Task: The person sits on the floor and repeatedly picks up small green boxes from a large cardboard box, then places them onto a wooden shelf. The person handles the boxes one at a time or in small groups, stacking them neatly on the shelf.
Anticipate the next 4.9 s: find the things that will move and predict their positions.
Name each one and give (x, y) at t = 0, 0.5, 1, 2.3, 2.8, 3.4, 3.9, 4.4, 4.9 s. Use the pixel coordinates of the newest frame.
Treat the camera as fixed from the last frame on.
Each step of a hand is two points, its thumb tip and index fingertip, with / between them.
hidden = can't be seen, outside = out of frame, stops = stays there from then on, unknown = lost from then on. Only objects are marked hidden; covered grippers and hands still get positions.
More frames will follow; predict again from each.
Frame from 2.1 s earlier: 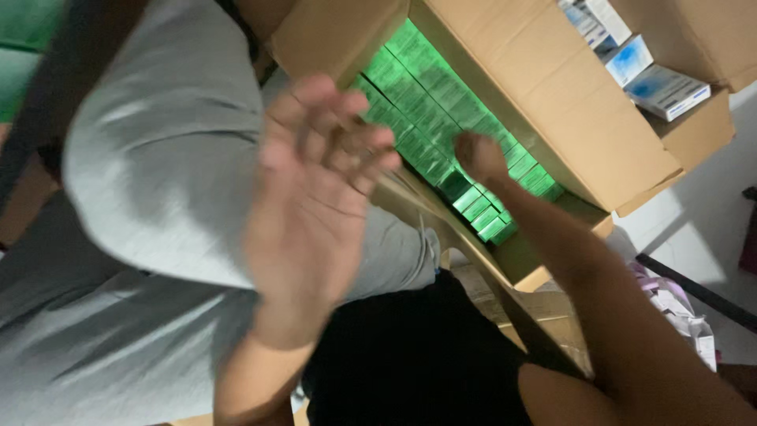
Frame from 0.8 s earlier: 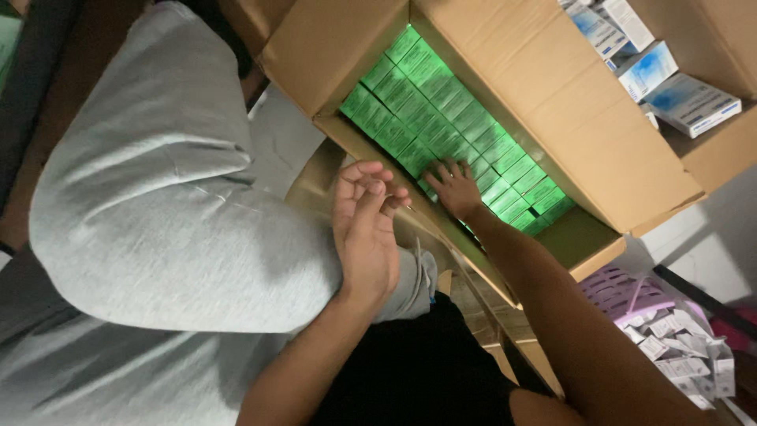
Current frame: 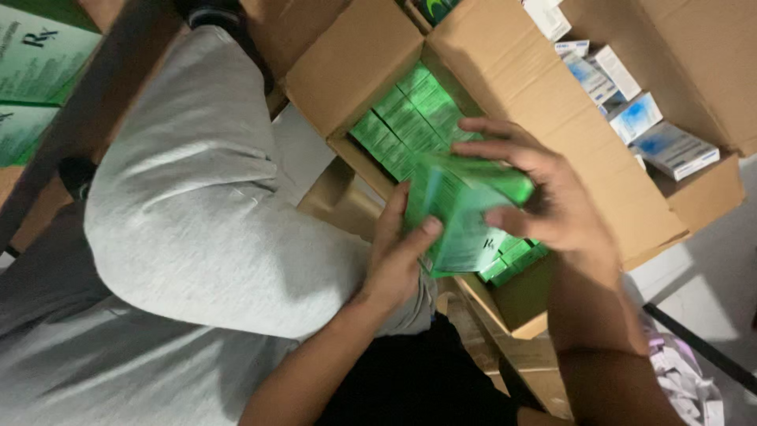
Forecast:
green Ceftriaxone box: (433, 207) (411, 193) (427, 208) outside outside hidden hidden hidden hidden
green Ceftriaxone box: (479, 219) (520, 193) (516, 223) outside outside hidden hidden hidden hidden
left hand: (435, 223)/(427, 179) (401, 207)/(400, 182) (427, 237)/(417, 190) (192, 113)/outside (153, 70)/outside (346, 271)/(363, 216) (363, 195)/(384, 187) (368, 194)/(386, 185) (397, 197)/(390, 179)
right hand: (490, 224)/(467, 157) (551, 157)/(539, 109) (511, 191)/(526, 137) outside outside (433, 160)/(421, 130) (426, 218)/(421, 200) (426, 207)/(417, 188) (459, 220)/(446, 168)

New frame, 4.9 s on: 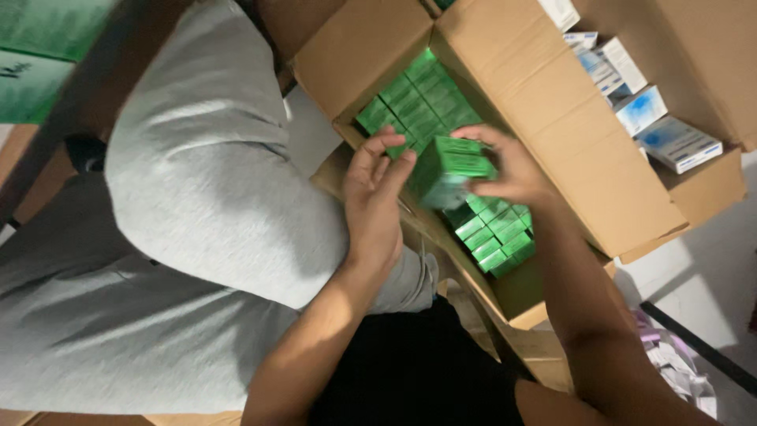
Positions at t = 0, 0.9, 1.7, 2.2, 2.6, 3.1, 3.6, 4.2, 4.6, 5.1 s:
green Ceftriaxone box: (442, 161) (422, 135) (433, 161) outside outside hidden hidden hidden hidden hidden
green Ceftriaxone box: (457, 178) (591, 122) (459, 214) outside outside outside stops
left hand: (406, 156)/(399, 139) (413, 163)/(397, 121) (484, 236)/(419, 139) (222, 90)/outside (149, 33)/outside (160, 80)/outside (353, 177)/(394, 170) (331, 172)/(374, 162) (350, 184)/(386, 174) (416, 228)/(388, 169)
right hand: (467, 191)/(456, 137) (592, 114)/(627, 54) (488, 214)/(524, 82) outside outside outside (419, 182)/(399, 181) (397, 173)/(399, 156) (405, 179)/(404, 162) (480, 235)/(468, 159)

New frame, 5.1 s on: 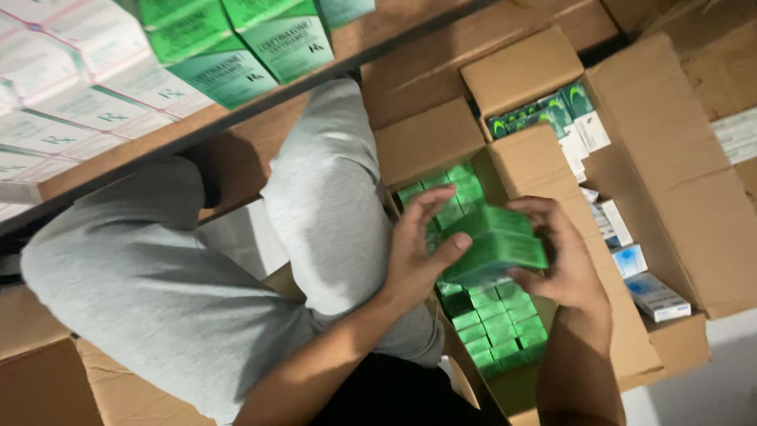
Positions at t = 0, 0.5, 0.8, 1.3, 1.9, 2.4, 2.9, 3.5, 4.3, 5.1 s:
green Ceftriaxone box: (483, 227) (440, 217) (451, 232) (445, 242) (455, 219) (478, 186) (552, 157) (442, 156) (401, 165) (409, 167)
green Ceftriaxone box: (499, 257) (489, 261) (591, 129) (374, 7) outside stops
left hand: (468, 241)/(453, 196) (458, 257)/(453, 208) (448, 244)/(457, 219) (451, 259)/(461, 233) (459, 256)/(447, 195) (476, 206)/(457, 161) (515, 232)/(472, 141) (436, 203)/(428, 166) (355, 203)/(401, 168) (379, 204)/(406, 165)
right hand: (508, 271)/(510, 209) (502, 246)/(521, 201) (607, 151)/(636, 86) (396, 15)/outside (495, 199)/(483, 150) (487, 234)/(516, 118) (554, 224)/(595, 86) (513, 159)/(516, 159) (414, 208)/(414, 181) (420, 218)/(419, 181)

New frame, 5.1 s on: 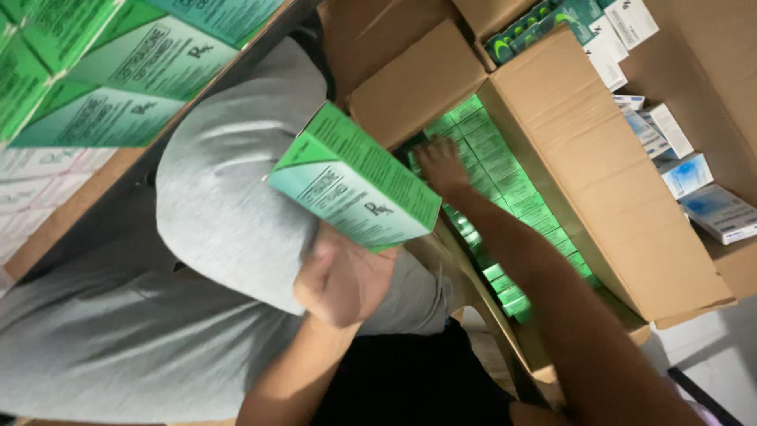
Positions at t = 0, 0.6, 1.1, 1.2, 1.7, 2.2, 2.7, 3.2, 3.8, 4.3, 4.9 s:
green Ceftriaxone box: (355, 183) (395, 165) (452, 191) (452, 198) (429, 187) (438, 180) (426, 172) (439, 164) (493, 194) (603, 231) (511, 237)
green Ceftriaxone box: hidden (603, 306) (571, 287) (560, 277) (536, 251) (536, 278) (508, 278) (434, 267) (400, 285) (415, 205) (390, 155)
green Ceftriaxone box: hidden (565, 267) (529, 257) (520, 250) (490, 231) (496, 238) (474, 233) (456, 238) (436, 244) (472, 217) (420, 185)
green Ceftriaxone box: hidden (531, 230) (488, 232) (481, 225) (455, 207) (464, 211) (446, 198) (456, 206) (467, 215) (533, 224) (454, 200)
left hand: (323, 244)/(354, 179) (396, 208)/(364, 149) (462, 249)/(417, 163) (484, 284)/(420, 165) (478, 298)/(404, 158) (478, 304)/(396, 175) (471, 335)/(380, 162) (391, 314)/(384, 159) (359, 298)/(410, 203) (381, 224)/(397, 162) (424, 237)/(422, 166)
right hand: (420, 184)/(411, 143) (646, 199)/(598, 174) (622, 307)/(548, 183) (615, 301)/(550, 183) (574, 270)/(517, 142) (569, 302)/(530, 152) (538, 329)/(512, 152) (505, 358)/(508, 157) (483, 326)/(470, 164) (459, 290)/(656, 175) (501, 323)/(573, 160)

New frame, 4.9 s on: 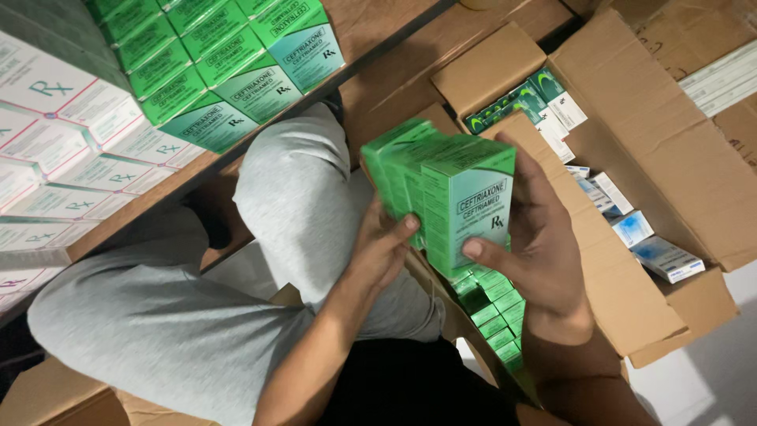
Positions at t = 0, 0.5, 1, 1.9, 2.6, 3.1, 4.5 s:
green Ceftriaxone box: (471, 207) (494, 212) (577, 210) (520, 233) (513, 275) (497, 252) (497, 257)
green Ceftriaxone box: (390, 154) (406, 147) (393, 142) (408, 174) (381, 164) (404, 157) (410, 183)
green Ceftriaxone box: (409, 174) (424, 171) (424, 186) (451, 191) (435, 190) (436, 176) (440, 205)
green Ceftriaxone box: (432, 183) (446, 195) (516, 191) (486, 210) (482, 234) (448, 224) (468, 227)
left hand: (413, 217)/(411, 178) (425, 230)/(399, 169) (420, 220)/(390, 172) (421, 213)/(410, 183) (403, 205)/(400, 183) (394, 225)/(402, 179) (412, 241)/(385, 184)
right hand: (463, 243)/(496, 144) (489, 244)/(483, 187) (552, 249)/(541, 182) (520, 268)/(506, 178) (487, 303)/(502, 206) (491, 294)/(473, 210) (478, 302)/(471, 197)

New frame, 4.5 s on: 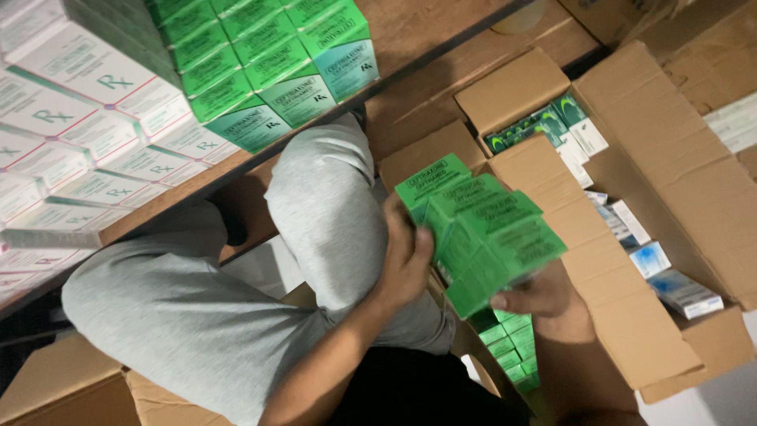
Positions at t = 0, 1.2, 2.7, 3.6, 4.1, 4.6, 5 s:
green Ceftriaxone box: (511, 260) (367, 297) (363, 309) outside outside outside outside
green Ceftriaxone box: (432, 185) (322, 190) (324, 193) outside outside hidden hidden
green Ceftriaxone box: (459, 207) (337, 232) (337, 241) outside outside hidden hidden
green Ceftriaxone box: (485, 230) (354, 263) (352, 275) outside outside outside outside
left hand: (429, 240)/(406, 186) (325, 254)/(247, 186) (316, 255)/(289, 168) (408, 9)/outside outside outside outside
right hand: (491, 301)/(489, 201) (357, 280)/(348, 190) (367, 291)/(374, 169) (415, 29)/outside (375, 12)/outside (387, 16)/outside (349, 69)/(351, 4)

